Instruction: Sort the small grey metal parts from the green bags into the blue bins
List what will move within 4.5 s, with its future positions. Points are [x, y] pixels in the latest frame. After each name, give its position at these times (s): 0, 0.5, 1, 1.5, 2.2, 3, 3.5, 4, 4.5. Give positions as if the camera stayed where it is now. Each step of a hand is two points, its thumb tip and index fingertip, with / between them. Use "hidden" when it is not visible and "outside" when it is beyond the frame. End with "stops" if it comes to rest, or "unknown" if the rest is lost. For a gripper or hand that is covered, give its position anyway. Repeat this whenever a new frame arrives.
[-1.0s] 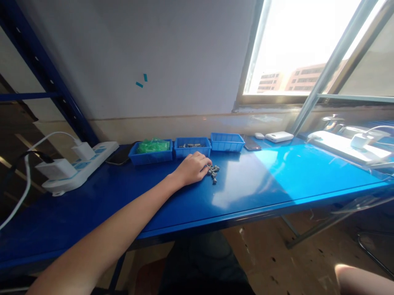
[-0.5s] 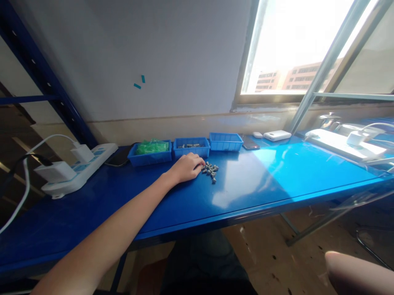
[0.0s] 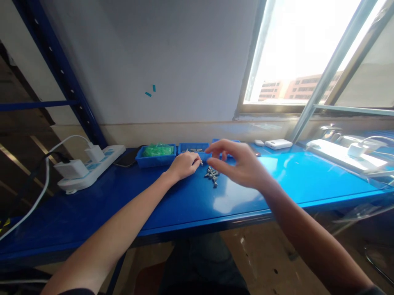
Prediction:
small grey metal part: [201, 161] [192, 155] [195, 151] [195, 151] hidden hidden hidden hidden hidden
small grey metal part: hidden hidden hidden hidden [209, 172] [196, 153] stops
left hand: [198, 162]/[198, 164] [191, 154]/[190, 157] [194, 154]/[194, 154] [193, 152]/[195, 155] [206, 175]/[207, 171] [199, 154]/[194, 156] [197, 149]/[194, 156] [198, 155]/[198, 154] [199, 153]/[198, 159]

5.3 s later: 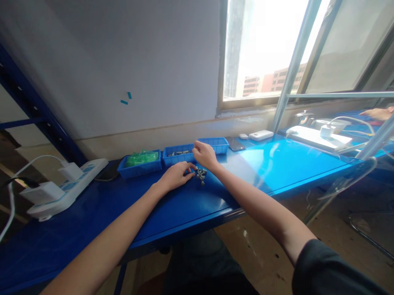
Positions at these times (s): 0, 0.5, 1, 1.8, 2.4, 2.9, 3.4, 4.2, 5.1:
small grey metal part: [195, 170] [184, 156] [183, 155] [198, 135] hidden hidden hidden hidden hidden
small grey metal part: hidden hidden hidden hidden hidden [186, 156] [186, 155] [190, 145] hidden
left hand: [193, 175]/[195, 172] [185, 162]/[182, 159] [185, 158]/[183, 156] [190, 166]/[194, 164] [190, 172]/[198, 169] [188, 162]/[186, 159] [187, 160]/[185, 157] [189, 162]/[191, 165] [195, 176]/[197, 176]
right hand: [196, 150]/[194, 151] [189, 162]/[184, 159] [185, 156]/[186, 159] [200, 138]/[200, 137] [191, 155]/[192, 153] [190, 160]/[187, 159] [187, 157]/[190, 162] [190, 147]/[192, 149] [213, 140]/[214, 140]

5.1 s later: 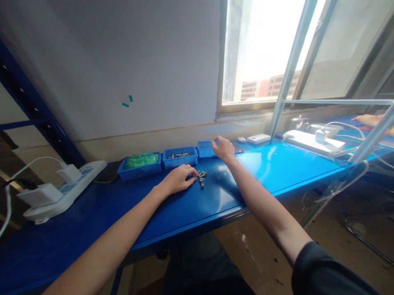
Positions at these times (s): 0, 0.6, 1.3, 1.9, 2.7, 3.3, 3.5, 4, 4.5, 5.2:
small grey metal part: [197, 175] [189, 168] [184, 157] [185, 157] [186, 152] hidden hidden hidden hidden hidden
small grey metal part: hidden hidden hidden hidden hidden hidden hidden [191, 169] [188, 165] [185, 154]
left hand: [195, 179]/[197, 179] [187, 174]/[191, 174] [184, 162]/[182, 158] [184, 162]/[185, 160] [185, 157]/[189, 163] [189, 174]/[192, 170] [187, 173]/[190, 172] [191, 175]/[189, 173] [189, 170]/[188, 170] [183, 157]/[184, 159]
right hand: [212, 143]/[214, 143] [187, 161]/[185, 158] [186, 165]/[184, 163] [185, 160]/[186, 163] [188, 151]/[187, 151] [198, 152]/[195, 148] [190, 162]/[185, 160] [194, 170]/[188, 168] [191, 165]/[189, 167] [187, 157]/[186, 156]

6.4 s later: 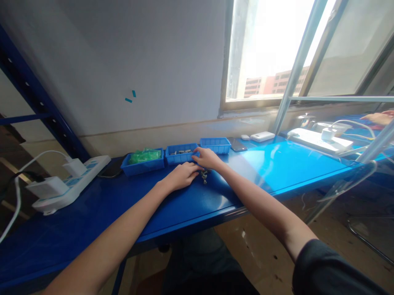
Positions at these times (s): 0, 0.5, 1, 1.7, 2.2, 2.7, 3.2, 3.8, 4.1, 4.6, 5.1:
small grey metal part: hidden hidden hidden hidden hidden [192, 170] [186, 163] [179, 156] stops
left hand: [197, 174]/[204, 172] [191, 170]/[192, 169] [129, 170]/[124, 170] [122, 166]/[117, 167] [197, 180]/[202, 175] [192, 174]/[195, 171] [185, 165]/[189, 162] [179, 154]/[178, 154] [180, 156]/[179, 154] [180, 153]/[179, 162] [182, 157]/[181, 154]
right hand: [193, 157]/[194, 153] [193, 159]/[194, 153] [193, 160]/[194, 153] [192, 159]/[193, 153] [193, 151]/[194, 156] [196, 150]/[195, 156] [194, 150]/[194, 149] [181, 161]/[179, 157] [182, 157]/[181, 159] [180, 160]/[179, 155] [181, 154]/[183, 160]

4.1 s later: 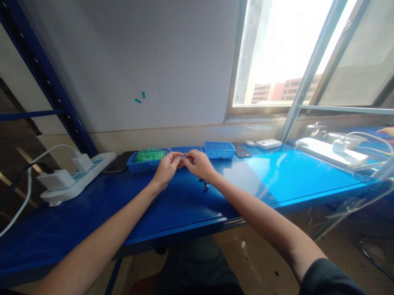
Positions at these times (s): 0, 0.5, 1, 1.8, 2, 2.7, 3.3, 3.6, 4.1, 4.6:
small grey metal part: hidden hidden hidden [202, 180] [198, 178] [186, 164] [183, 162] [185, 160] [185, 161] [184, 156]
left hand: [183, 158]/[182, 157] [183, 156]/[182, 164] [185, 159]/[184, 156] [198, 182]/[203, 175] [198, 182]/[200, 179] [187, 168]/[185, 170] [186, 160]/[182, 166] [185, 160]/[185, 165] stops
right hand: [184, 160]/[184, 161] [183, 162]/[182, 157] [184, 156]/[186, 162] [215, 144]/[218, 138] [203, 148]/[205, 144] [188, 164]/[186, 162] [186, 165]/[184, 164] [187, 162]/[186, 163] [188, 163]/[185, 164] [190, 163]/[185, 159]

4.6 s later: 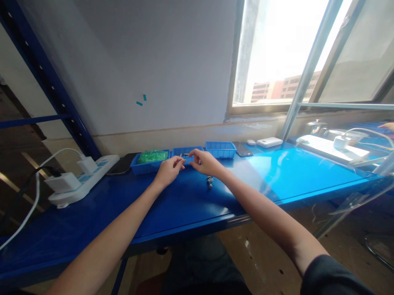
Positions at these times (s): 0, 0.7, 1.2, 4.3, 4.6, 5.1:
left hand: [187, 161]/[186, 163] [189, 161]/[188, 161] [191, 161]/[191, 165] [182, 171]/[181, 172] [182, 166]/[181, 169] [182, 161]/[183, 169]
right hand: [192, 163]/[188, 159] [189, 160]/[190, 163] [196, 153]/[195, 152] unknown

